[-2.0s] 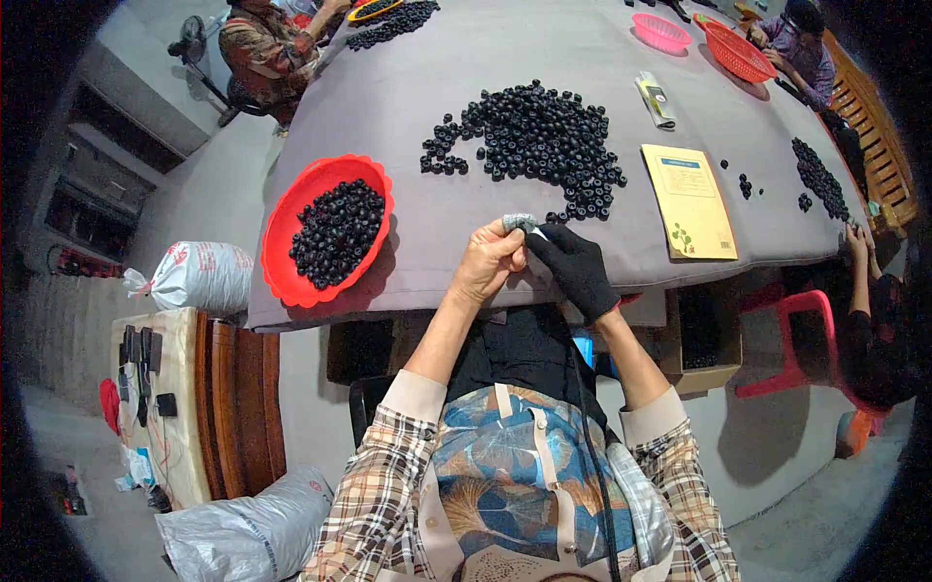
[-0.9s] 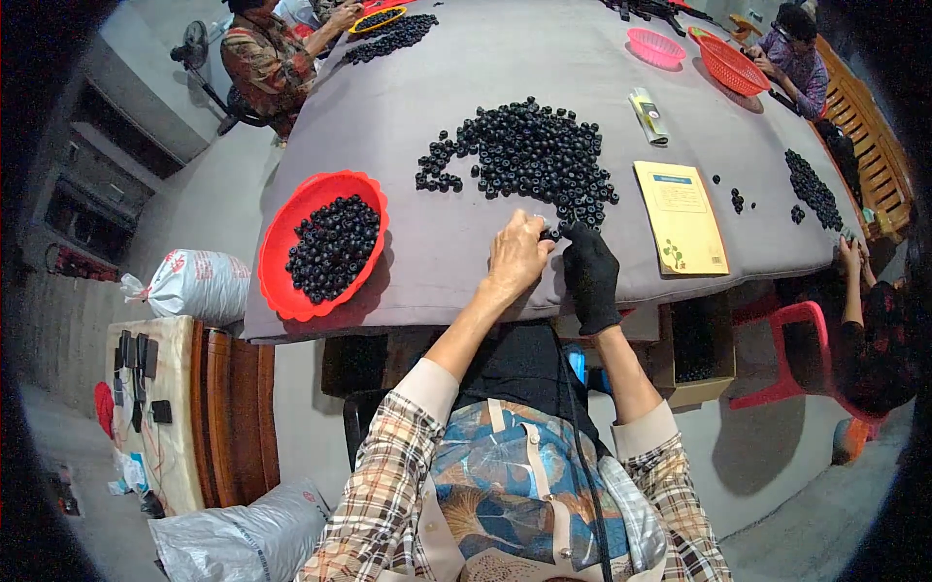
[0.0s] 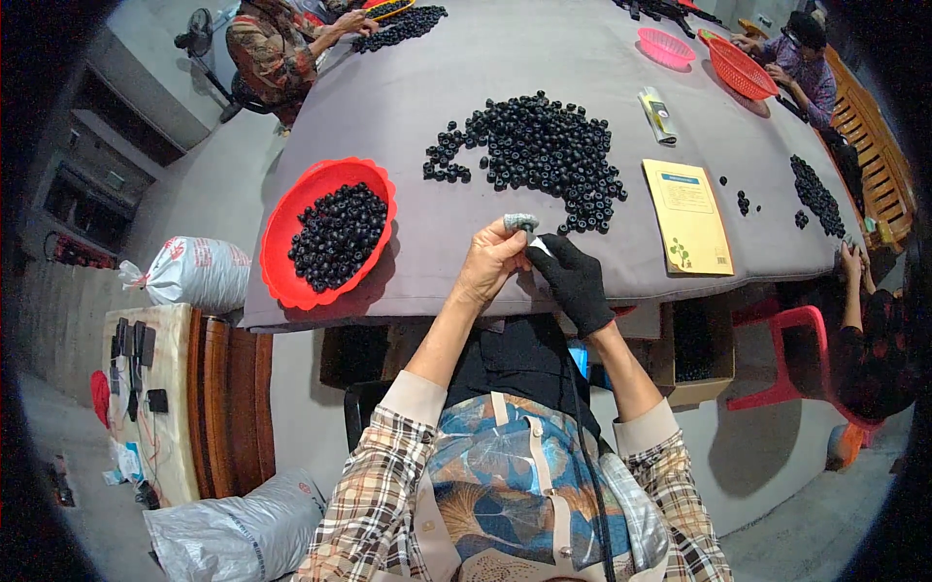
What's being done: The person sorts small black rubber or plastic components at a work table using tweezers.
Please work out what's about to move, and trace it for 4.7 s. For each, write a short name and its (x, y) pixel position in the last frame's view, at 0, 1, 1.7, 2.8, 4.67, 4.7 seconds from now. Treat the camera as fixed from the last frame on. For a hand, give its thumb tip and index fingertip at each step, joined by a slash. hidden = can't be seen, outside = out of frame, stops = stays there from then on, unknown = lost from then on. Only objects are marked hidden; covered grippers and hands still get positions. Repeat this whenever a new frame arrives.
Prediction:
small metal tweezers: (540, 246) (538, 248) (536, 246) (535, 247) (551, 233) (556, 230)
right hand: (538, 267)/(531, 248) (539, 269)/(528, 250) (540, 266)/(527, 247) (536, 265)/(527, 247) (551, 253)/(544, 240) (553, 249)/(548, 237)

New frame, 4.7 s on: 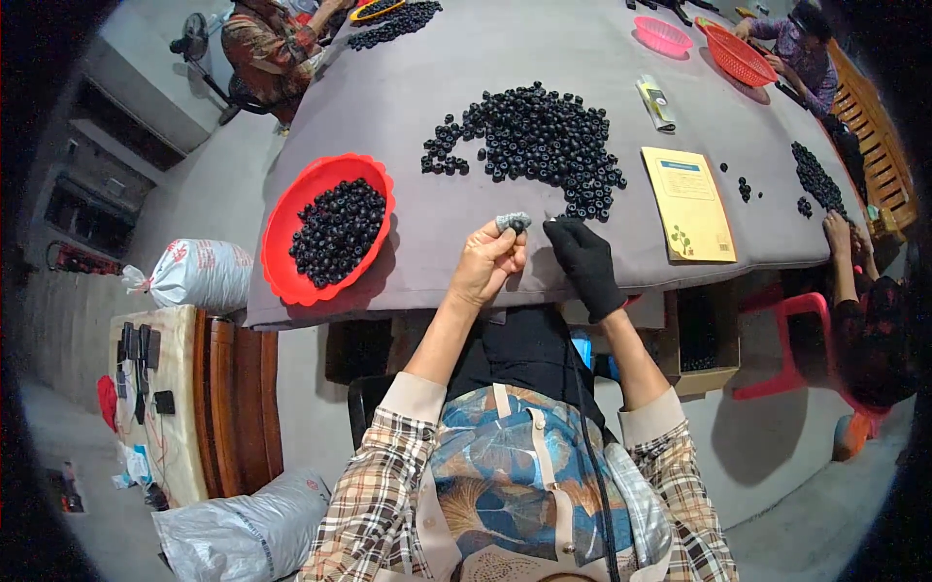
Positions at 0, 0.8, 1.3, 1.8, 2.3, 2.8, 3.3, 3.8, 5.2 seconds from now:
small metal tweezers: (550, 220) (583, 207) (578, 209) (571, 217) (564, 224) (542, 225) (534, 239) stops
small black ring component: (559, 219) (559, 219) (561, 213) (551, 224) (544, 226) (513, 217) (520, 224) stops
left hand: (510, 229)/(521, 223) (407, 189)/(417, 182) (562, 224)/(553, 212) (553, 238)/(556, 229) (542, 233)/(544, 222) (514, 220)/(520, 216) (518, 228)/(524, 220) (518, 230)/(525, 220) (517, 233)/(526, 227)
right hand: (549, 239)/(543, 227) (583, 236)/(577, 210) (577, 234)/(574, 210) (562, 221)/(561, 214) (553, 231)/(554, 219) (542, 239)/(540, 225) (532, 255)/(530, 234) stops

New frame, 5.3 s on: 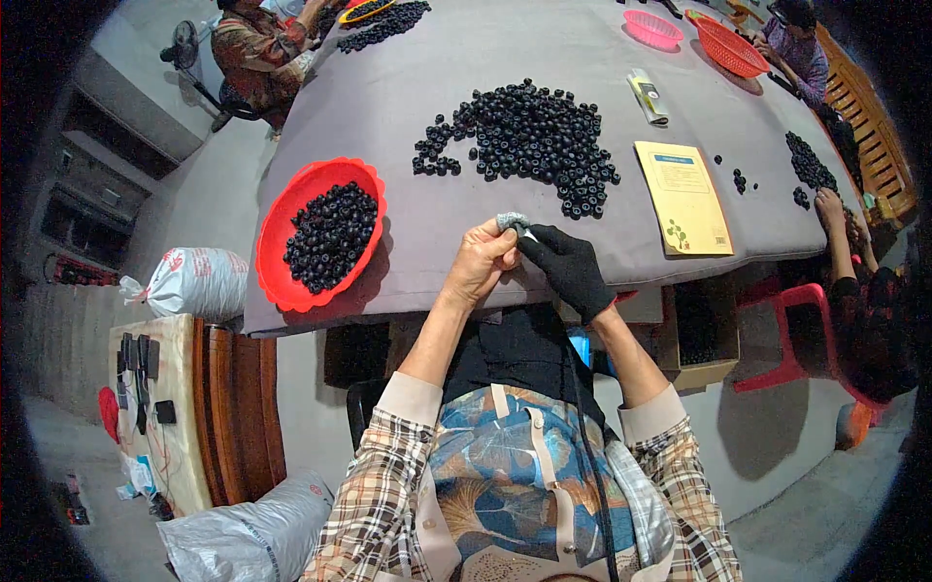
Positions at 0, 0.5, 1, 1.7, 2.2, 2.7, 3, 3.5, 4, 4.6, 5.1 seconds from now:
small metal tweezers: (530, 236) (531, 233) (531, 235) (538, 221) (593, 218) (594, 219) (593, 219) (589, 218) (559, 219) (554, 211) (542, 226)
small black ring component: hidden hidden hidden hidden hidden hidden (563, 211) (558, 208) (549, 221) (537, 214) (521, 216)
left hand: (515, 232)/(524, 225) (515, 230)/(525, 224) (513, 226)/(521, 225) (390, 217)/(387, 204) (513, 217)/(512, 203) (574, 214)/(566, 204) (556, 218)/(555, 208) (558, 220)/(544, 208) (550, 227)/(548, 218) (540, 221)/(543, 212) (521, 219)/(524, 212)
right hand: (532, 253)/(521, 236) (532, 252)/(525, 233) (535, 255)/(523, 237) (543, 244)/(535, 226) (585, 223)/(584, 211) (582, 223)/(591, 194) (587, 225)/(592, 194) (585, 229)/(587, 198) (566, 235)/(558, 212) (555, 237)/(549, 220) (540, 239)/(538, 227)

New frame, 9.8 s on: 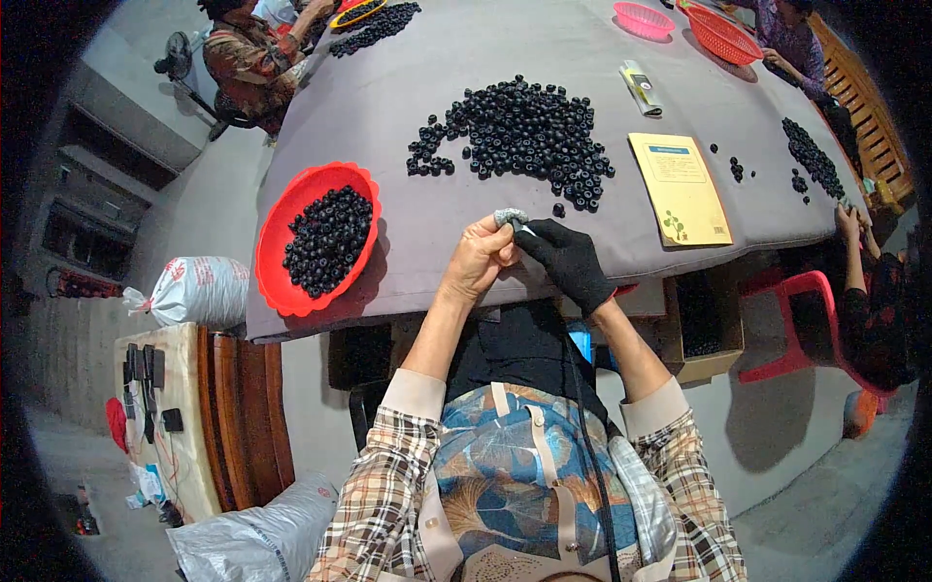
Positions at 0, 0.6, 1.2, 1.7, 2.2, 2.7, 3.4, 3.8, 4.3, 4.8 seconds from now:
small metal tweezers: (527, 230) (536, 219) (592, 211) (589, 212) (541, 213) (535, 232) (527, 236) stops
small black ring component: (515, 223) (495, 221) hidden hidden hidden hidden hidden hidden hidden hidden
small black ring component: (559, 211) (559, 211) (559, 211) (542, 212) (525, 213) (523, 218) (514, 225) stops
left hand: (512, 224)/(521, 220) (487, 223)/(495, 216) (477, 216)/(476, 204) (567, 214)/(553, 208) (524, 214)/(535, 212) (520, 219)/(530, 213) (508, 229)/(517, 218) stops
right hand: (535, 251)/(518, 232) (541, 237)/(533, 226) (586, 222)/(585, 192) (586, 218)/(588, 191) (548, 228)/(541, 218) (532, 248)/(524, 232) stops

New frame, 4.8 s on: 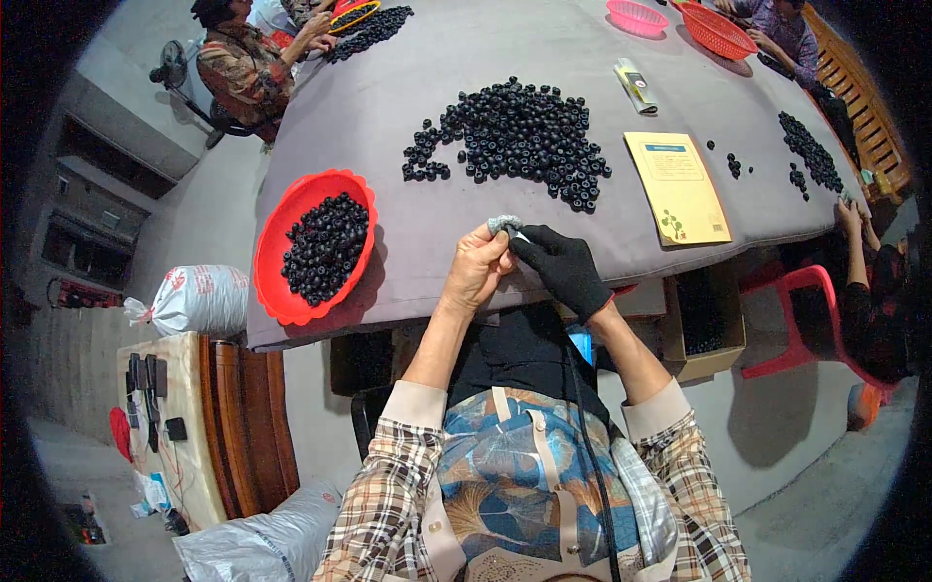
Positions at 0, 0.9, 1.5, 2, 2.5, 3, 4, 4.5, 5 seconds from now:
small metal tweezers: (521, 236) (519, 241) (523, 239) (525, 224) (539, 212) hidden hidden (536, 218) (532, 233)
left hand: (505, 232)/(513, 226) (497, 227)/(508, 218) (500, 229)/(511, 221) (424, 228)/(427, 217) (452, 215)/(450, 195) (558, 199)/(543, 187) (545, 232)/(543, 220) (533, 236)/(531, 223) (519, 233)/(525, 225)
right hand: (526, 252)/(515, 237) (521, 257)/(516, 243) (523, 257)/(515, 243) (537, 260)/(525, 234) (542, 229)/(537, 224) (554, 225)/(544, 223) (554, 235)/(546, 216) (544, 232)/(536, 223) (527, 249)/(524, 234)

